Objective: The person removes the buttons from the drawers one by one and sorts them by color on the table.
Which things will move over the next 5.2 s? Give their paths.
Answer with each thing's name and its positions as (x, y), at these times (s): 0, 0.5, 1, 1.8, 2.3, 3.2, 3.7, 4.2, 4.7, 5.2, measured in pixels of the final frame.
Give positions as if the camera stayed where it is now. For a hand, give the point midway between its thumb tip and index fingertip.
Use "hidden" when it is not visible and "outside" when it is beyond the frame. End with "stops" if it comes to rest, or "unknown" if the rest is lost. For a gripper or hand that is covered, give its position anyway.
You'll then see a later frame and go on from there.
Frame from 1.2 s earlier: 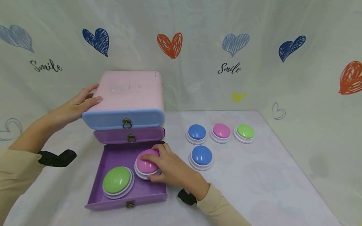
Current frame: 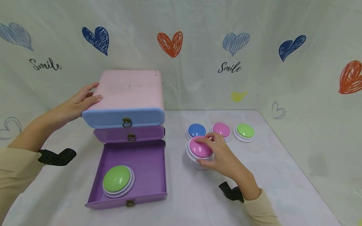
pink button with white base: (200, 149) (222, 146) (226, 150) stops
right hand: (195, 152) (219, 147) (222, 150) (223, 153) (222, 151) (182, 159) (141, 175) (115, 182) (107, 186) (106, 188)

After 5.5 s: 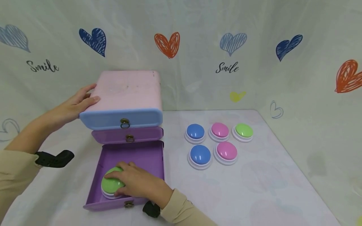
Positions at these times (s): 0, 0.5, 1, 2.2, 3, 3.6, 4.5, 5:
green button with white base: (115, 182) (115, 181) (123, 177) (171, 150) (217, 133) (233, 131) (239, 135) (245, 140)
right hand: (104, 189) (104, 187) (112, 182) (164, 152) (213, 133) (230, 131) (238, 134) (242, 138)

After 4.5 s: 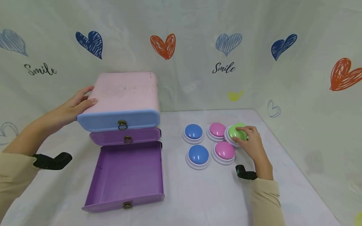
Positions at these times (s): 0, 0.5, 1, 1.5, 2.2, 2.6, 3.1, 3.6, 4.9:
green button with white base: (236, 134) (243, 139) (249, 149) stops
right hand: (235, 134) (240, 137) (246, 148) (245, 146) (217, 136) (165, 166) outside outside outside

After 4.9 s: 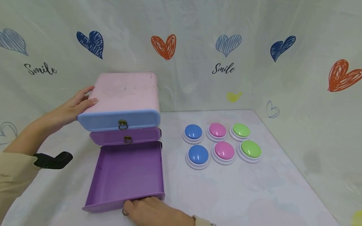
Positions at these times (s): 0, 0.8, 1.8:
purple drawer with ring pull: (128, 176) (128, 160) (131, 149)
right hand: outside (127, 182) (129, 159)

